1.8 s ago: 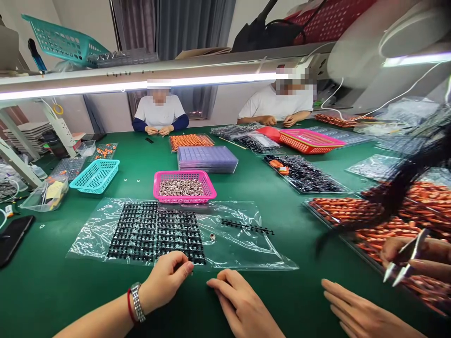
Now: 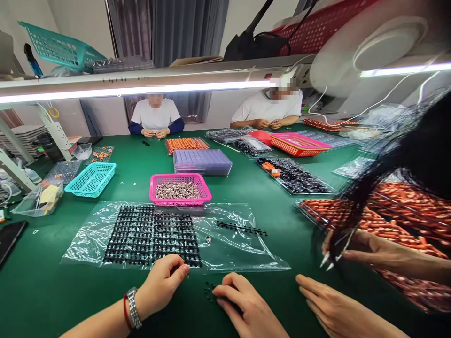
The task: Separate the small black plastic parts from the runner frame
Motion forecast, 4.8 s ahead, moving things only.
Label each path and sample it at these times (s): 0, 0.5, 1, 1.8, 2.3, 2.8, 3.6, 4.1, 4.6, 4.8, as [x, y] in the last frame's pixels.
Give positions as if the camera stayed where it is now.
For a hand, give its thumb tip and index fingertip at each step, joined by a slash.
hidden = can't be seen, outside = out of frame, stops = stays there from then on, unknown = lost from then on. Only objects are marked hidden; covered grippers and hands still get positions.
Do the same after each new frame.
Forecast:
bare black plastic runner stick: [187, 270] [185, 266] [183, 258] [180, 238] [112, 203] hidden hidden hidden hidden hidden
black runner strip with small plastic parts: hidden hidden hidden hidden hidden hidden hidden hidden [158, 238] [159, 225]
left hand: [189, 265]/[182, 279] [188, 264]/[181, 278] [188, 265]/[180, 276] [184, 265]/[179, 273] [116, 215]/[111, 224] [123, 194]/[121, 196] [148, 231]/[146, 217] [154, 238]/[149, 213] stops
right hand: [221, 295]/[213, 299] [216, 246]/[203, 239] [211, 240]/[205, 241] [181, 237]/[179, 228] [203, 249]/[198, 245] [203, 244]/[199, 241] [160, 217]/[155, 219] [151, 222]/[150, 218] [150, 220]/[149, 219] [159, 206]/[155, 203]

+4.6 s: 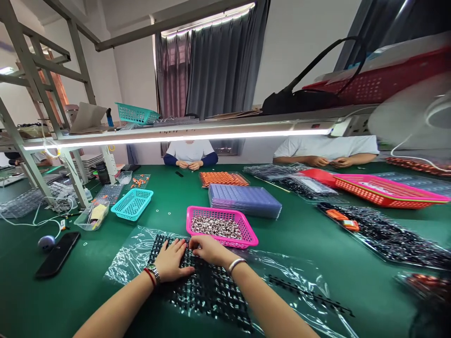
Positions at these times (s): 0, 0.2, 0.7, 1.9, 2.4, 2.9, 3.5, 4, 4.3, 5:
black runner strip with small plastic parts: [200, 274] [203, 259] [232, 309] outside outside outside outside outside outside outside
left hand: [195, 271]/[190, 244] [194, 271]/[190, 244] [244, 304]/[238, 300] outside outside outside [241, 334]/outside [248, 336]/outside outside outside
right hand: [192, 251]/[190, 250] [204, 238]/[199, 234] [234, 275]/[230, 270] outside outside outside outside outside outside outside

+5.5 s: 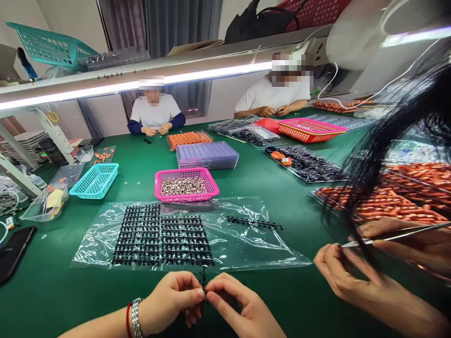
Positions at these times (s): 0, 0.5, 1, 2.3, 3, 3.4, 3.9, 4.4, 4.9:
black runner strip with small plastic parts: [204, 290] [194, 284] [199, 285] [193, 281] [199, 283] [198, 294] [192, 277] [196, 277] [192, 268]
left hand: [210, 293]/[200, 299] [200, 280]/[193, 286] [203, 282]/[195, 289] [200, 275]/[192, 283] [199, 278]/[197, 286] [201, 293]/[197, 297] [197, 273]/[191, 278] [203, 289]/[195, 291] [197, 273]/[191, 278]
right hand: [208, 293]/[207, 302] [220, 291]/[212, 295] [208, 291]/[204, 299] [212, 283]/[207, 292] [201, 288]/[201, 299] [210, 294]/[203, 294] [211, 286]/[207, 293] [205, 288]/[203, 298] [218, 285]/[212, 294]

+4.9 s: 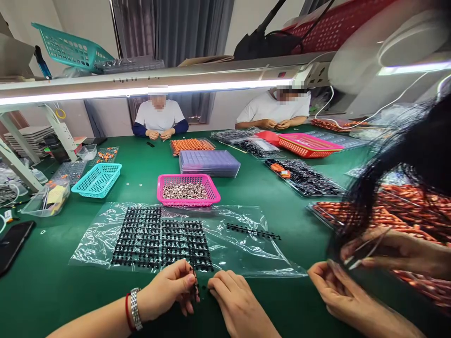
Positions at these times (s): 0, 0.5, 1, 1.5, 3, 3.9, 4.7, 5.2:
black runner strip with small plastic parts: [194, 270] [196, 273] [201, 281] [193, 266] [194, 264] [176, 241] [195, 263] [191, 257]
left hand: [199, 275]/[192, 281] [205, 293]/[195, 284] [205, 300]/[197, 301] [200, 282]/[192, 282] [199, 281]/[193, 273] [180, 265]/[177, 255] [201, 284]/[194, 274] [197, 275]/[192, 267]
right hand: [218, 289]/[212, 298] [209, 292]/[206, 300] [210, 299]/[204, 308] [220, 291]/[213, 296] [219, 289]/[213, 294] outside [206, 298]/[200, 297] [215, 295]/[211, 303]

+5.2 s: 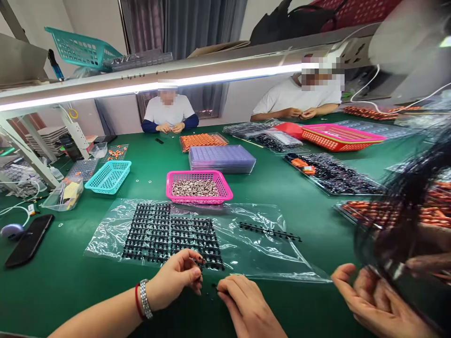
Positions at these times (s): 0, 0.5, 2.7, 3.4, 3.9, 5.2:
black runner strip with small plastic parts: [200, 253] [212, 246] [207, 281] [207, 278] [206, 281] [211, 284]
left hand: [206, 272]/[202, 264] [201, 267]/[202, 261] [210, 274]/[203, 292] [210, 275]/[202, 291] [211, 275]/[205, 289] [216, 281]/[209, 302]
right hand: [225, 293]/[220, 300] [229, 287]/[224, 287] [227, 301]/[218, 297] [220, 290]/[214, 288] [231, 291]/[225, 290] [236, 289]/[227, 287]

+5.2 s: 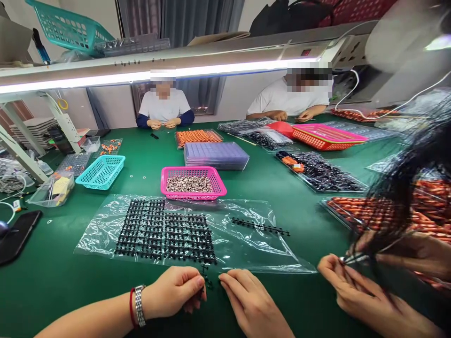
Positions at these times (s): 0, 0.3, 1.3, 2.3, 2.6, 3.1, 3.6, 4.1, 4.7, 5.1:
black runner strip with small plastic parts: [204, 280] [209, 276] hidden [207, 275] [208, 271] [209, 274] [206, 281] [203, 283] [208, 283] [200, 279]
right hand: [228, 283]/[219, 282] [220, 282]/[215, 284] [223, 277]/[218, 282] [218, 286]/[209, 292] [224, 275]/[220, 285] [219, 276]/[212, 275] [214, 294]/[207, 294] [240, 278]/[233, 283] [212, 286]/[210, 297] [233, 282]/[224, 278]

